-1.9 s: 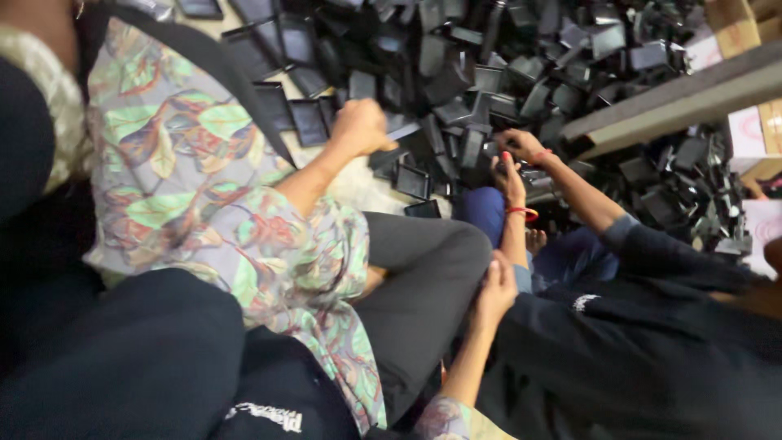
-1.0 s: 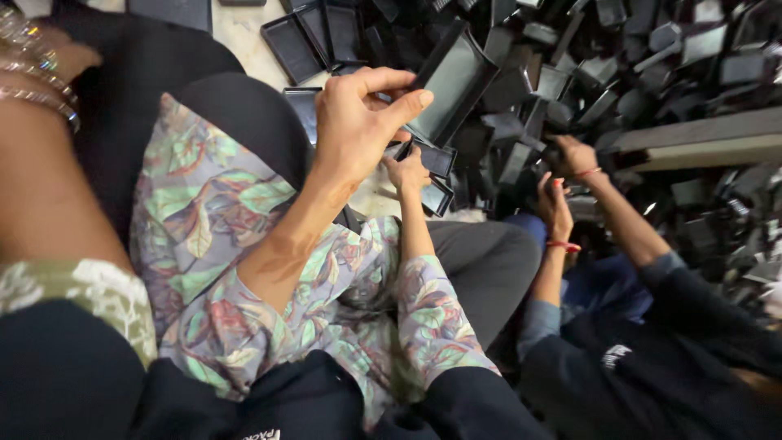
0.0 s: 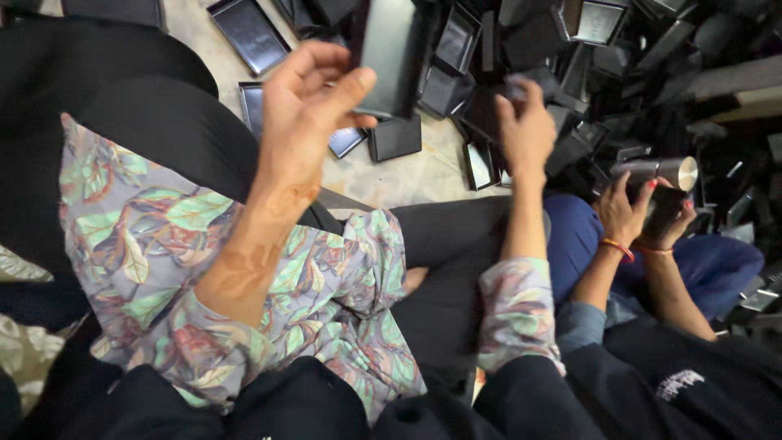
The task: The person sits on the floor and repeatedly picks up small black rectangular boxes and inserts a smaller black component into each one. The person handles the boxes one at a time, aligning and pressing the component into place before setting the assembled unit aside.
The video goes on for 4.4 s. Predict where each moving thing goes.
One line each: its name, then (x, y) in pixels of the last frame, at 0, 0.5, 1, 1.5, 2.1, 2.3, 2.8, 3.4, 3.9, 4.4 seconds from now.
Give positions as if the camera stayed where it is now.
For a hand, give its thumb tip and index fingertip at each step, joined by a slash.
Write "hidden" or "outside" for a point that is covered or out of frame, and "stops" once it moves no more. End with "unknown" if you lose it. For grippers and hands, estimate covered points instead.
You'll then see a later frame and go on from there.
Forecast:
black plastic box half: (393, 55) (401, 73) (394, 128) (401, 126) (383, 125) (377, 141) (355, 124) (371, 107) (381, 126) (394, 140)
black plastic box insert: hidden hidden (522, 0) (469, 71) (427, 128) (438, 125) (376, 64) (382, 106) (429, 120) (427, 145)
left hand: (364, 75)/(353, 59) (382, 101)/(367, 86) (399, 130)/(415, 94) (362, 87)/(412, 72) (365, 81)/(389, 86) (369, 82)/(388, 97) (346, 65)/(357, 84) (383, 63)/(370, 49) (396, 84)/(400, 66) (390, 91)/(412, 89)
right hand: (494, 96)/(509, 81) (397, 59)/(405, 43) (503, 42)/(534, 8) (609, 177)/(587, 141) (579, 154)/(587, 110) (581, 157)/(596, 110) (569, 159)/(578, 125) (384, 150)/(396, 100) (433, 141)/(424, 121) (426, 143)/(433, 125)

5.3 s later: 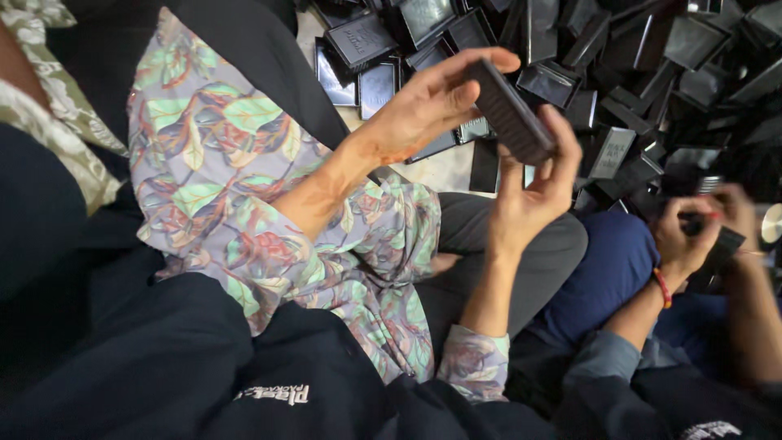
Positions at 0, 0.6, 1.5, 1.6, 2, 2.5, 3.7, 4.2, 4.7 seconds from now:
black plastic box half: (507, 112) (480, 137) (419, 260) stops
black plastic box insert: (514, 110) (486, 130) (415, 250) (415, 250) (415, 250) (415, 250) (415, 250) (415, 250) hidden
black plastic box half: hidden hidden (448, 90) (436, 92) (438, 97) (426, 94) (468, 102) (407, 226) (402, 243)
black plastic box insert: hidden hidden hidden hidden hidden (490, 79) (477, 94) (407, 226) (402, 243)
black plastic box half: hidden hidden hidden hidden hidden hidden hidden (440, 116) (455, 119)
left hand: (467, 89)/(497, 67) (473, 121)/(458, 118) (443, 76)/(424, 59) (439, 70)/(433, 61) (429, 68)/(452, 79) (413, 56)/(438, 67) (464, 85)/(459, 77) (443, 206)/(439, 193) (458, 138)/(461, 130)
right hand: (504, 144)/(550, 120) (510, 151)/(505, 143) (465, 107)/(467, 100) (462, 105)/(459, 106) (526, 34)/(551, 4) (498, 70)/(515, 37) (490, 137)/(507, 119) (543, 74)/(525, 66) unknown

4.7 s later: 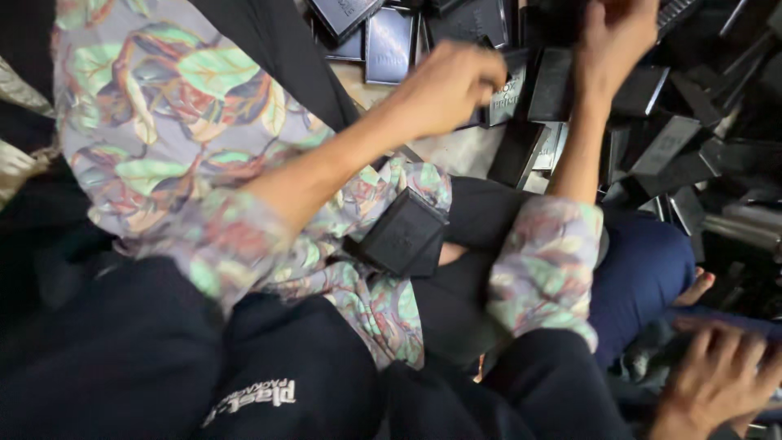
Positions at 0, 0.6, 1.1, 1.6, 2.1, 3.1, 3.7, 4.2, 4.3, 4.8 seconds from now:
black plastic box half: (486, 83) (474, 71) (498, 70) (493, 65) (480, 55) (480, 246) (477, 168) (477, 168) (477, 168) hidden
black plastic box insert: hidden (517, 53) (555, 50) (511, 53) (488, 54) (480, 246) (477, 168) (477, 168) (477, 168) hidden
black plastic box insert: hidden hidden hidden hidden hidden hidden hidden hidden (660, 14) (531, 99)
left hand: (486, 103)/(491, 93) (508, 5)/(507, 22) outside outside/(530, 8) outside (470, 232)/(471, 208) (502, 56)/(507, 32) (477, 31)/(507, 56) (475, 26)/(505, 54) (485, 11)/(517, 59)

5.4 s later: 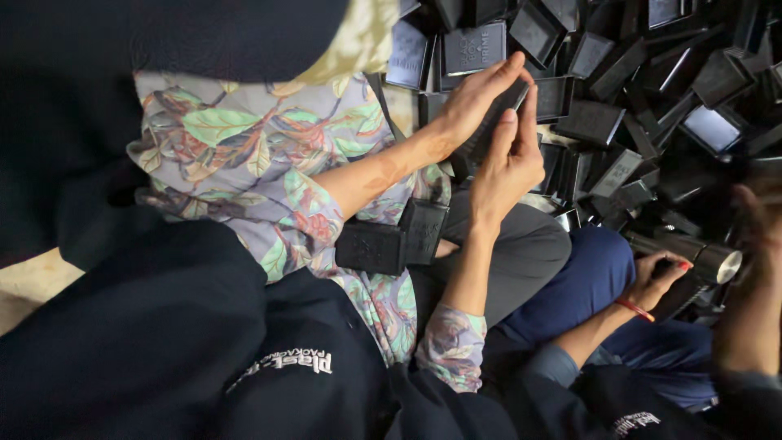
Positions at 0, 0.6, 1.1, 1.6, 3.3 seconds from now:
black plastic box half: (423, 231) (423, 231) (423, 231) (423, 231) (369, 260)
black plastic box half: (370, 247) (370, 247) (370, 247) (370, 247) (361, 266)
black plastic box half: (491, 125) (494, 133) (491, 130) (478, 108) (477, 96)
black plastic box insert: (501, 125) (501, 135) (506, 133) (483, 105) (477, 96)
left hand: (515, 60)/(529, 88) (523, 74)/(532, 101) (513, 73)/(529, 98) (486, 67)/(502, 90) (498, 56)/(480, 48)
right hand: (511, 113)/(538, 89) (512, 120)/(534, 96) (517, 122)/(538, 99) (481, 124)/(503, 96) (366, 286)/(386, 233)

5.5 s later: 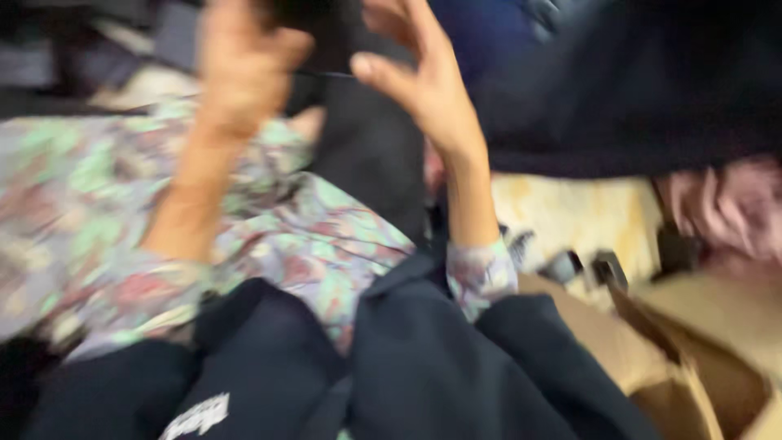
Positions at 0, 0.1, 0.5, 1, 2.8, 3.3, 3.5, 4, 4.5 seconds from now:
black plastic box half: (312, 31) (329, 20) (353, 30) hidden hidden hidden hidden hidden hidden
black plastic box half: hidden hidden hidden hidden (180, 9) outside outside outside outside
left hand: (306, 41)/outside (336, 42)/outside (348, 37)/outside outside (191, 2)/outside outside outside outside outside
right hand: (384, 64)/outside (352, 60)/outside (378, 65)/(391, 21) unknown

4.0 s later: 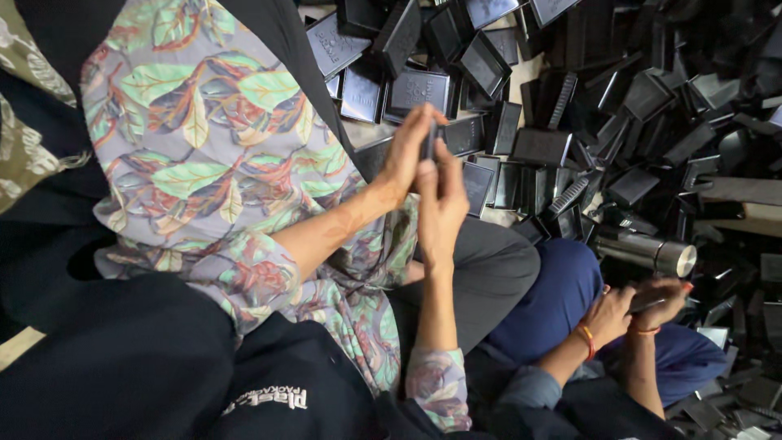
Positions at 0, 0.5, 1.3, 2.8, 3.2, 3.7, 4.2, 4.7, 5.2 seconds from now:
black plastic box half: (428, 144) (495, 174) (404, 256) stops
black plastic box insert: (433, 142) (503, 167) (404, 256) stops
black plastic box half: hidden hidden (455, 96) (428, 156) (434, 153) (440, 157) (425, 148) (465, 157) (460, 179)
black plastic box insert: hidden hidden hidden (460, 146) (444, 151) (446, 154) (430, 145) (474, 151) (469, 175)
left hand: (429, 108)/(445, 124) (472, 145)/(475, 138) (438, 230)/(426, 216) (428, 107)/(457, 120) (432, 106)/(456, 119) (440, 114)/(456, 124) (423, 111)/(440, 124) (450, 132)/(456, 124) (458, 161)/(451, 144)
right hand: (422, 168)/(440, 144) (490, 192)/(507, 188) (446, 120)/(467, 92) (444, 156)/(470, 130) (443, 156)/(463, 125) (447, 161)/(468, 133) (421, 162)/(444, 131) (466, 177)/(483, 165) (460, 199)/(476, 183)

